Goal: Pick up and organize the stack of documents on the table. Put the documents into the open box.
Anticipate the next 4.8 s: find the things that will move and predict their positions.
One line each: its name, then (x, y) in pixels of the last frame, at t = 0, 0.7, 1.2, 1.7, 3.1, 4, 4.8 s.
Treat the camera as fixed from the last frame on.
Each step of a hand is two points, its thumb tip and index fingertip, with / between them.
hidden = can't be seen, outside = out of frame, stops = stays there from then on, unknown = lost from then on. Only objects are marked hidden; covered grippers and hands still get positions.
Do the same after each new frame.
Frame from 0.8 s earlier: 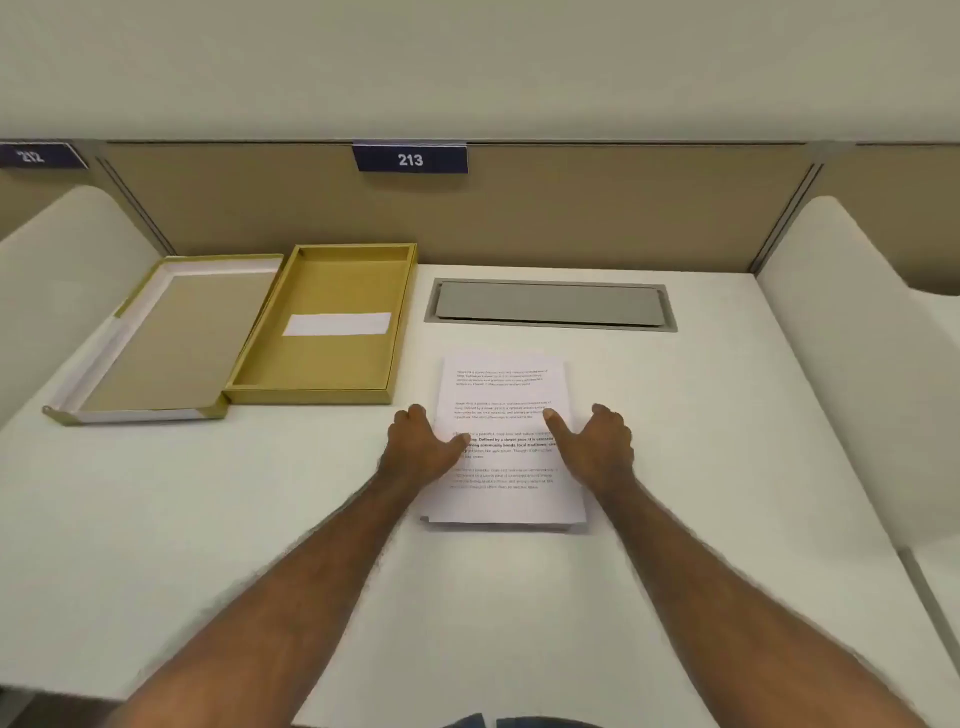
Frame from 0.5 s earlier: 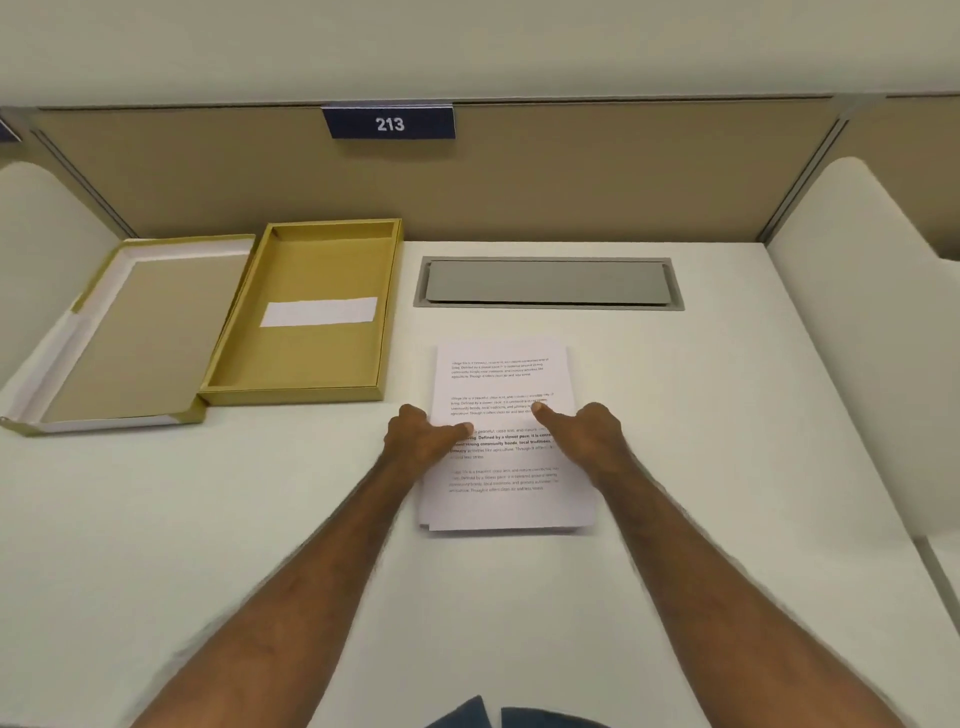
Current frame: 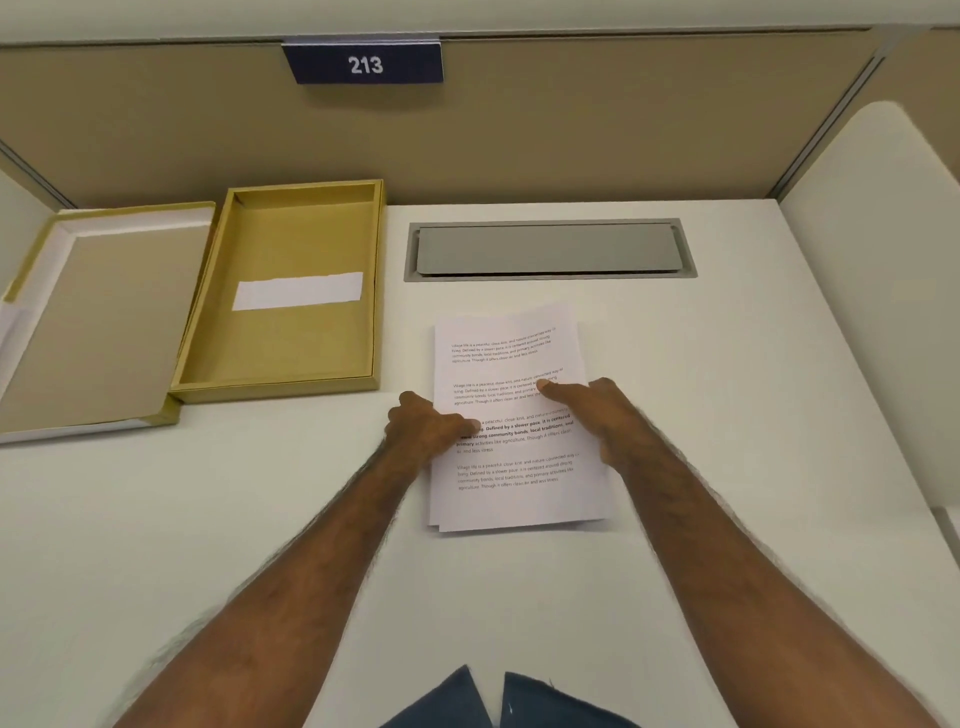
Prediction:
stack of printed white paper: (513, 419) (512, 414) (518, 323) (532, 366) (517, 380) (248, 285) (250, 279)
left hand: (479, 426)/(424, 413) (477, 407)/(440, 415) (454, 309)/(442, 284) (473, 376)/(444, 325) (455, 465)/(442, 432) (228, 354)/(235, 334) (256, 358)/(233, 333)
right hand: (537, 383)/(559, 391) (557, 396)/(545, 387) (599, 348)/(590, 309) (595, 384)/(602, 341) (575, 453)/(573, 422) (350, 332)/(351, 318) (324, 314)/(352, 309)

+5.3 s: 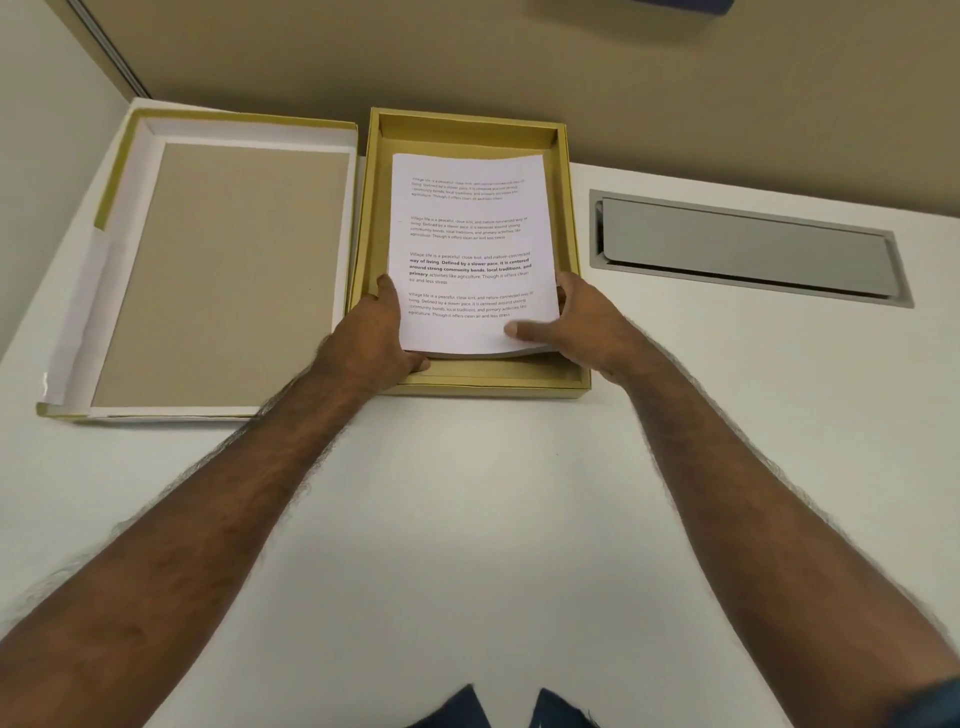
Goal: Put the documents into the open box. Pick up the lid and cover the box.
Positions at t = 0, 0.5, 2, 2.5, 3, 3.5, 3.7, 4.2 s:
stack of printed white paper: (471, 252) (467, 254) (348, 315) (348, 315) hidden hidden hidden hidden
yellow cardboard box lid: (219, 266) (219, 266) (118, 243) (391, 159) (451, 227) (468, 244) (472, 249) (473, 270)
left hand: (427, 364)/(379, 272) (410, 371)/(377, 313) (184, 374)/(144, 377) (332, 341)/(319, 275) (398, 383)/(392, 307) (365, 317)/(349, 304) (366, 329)/(372, 314) (351, 354)/(346, 326)
right hand: (508, 338)/(536, 283) (531, 357)/(540, 297) (235, 380)/(239, 348) (535, 86)/(459, 124) (556, 288)/(545, 270) (562, 302)/(576, 297) (564, 319)/(573, 312) (561, 346)/(578, 332)

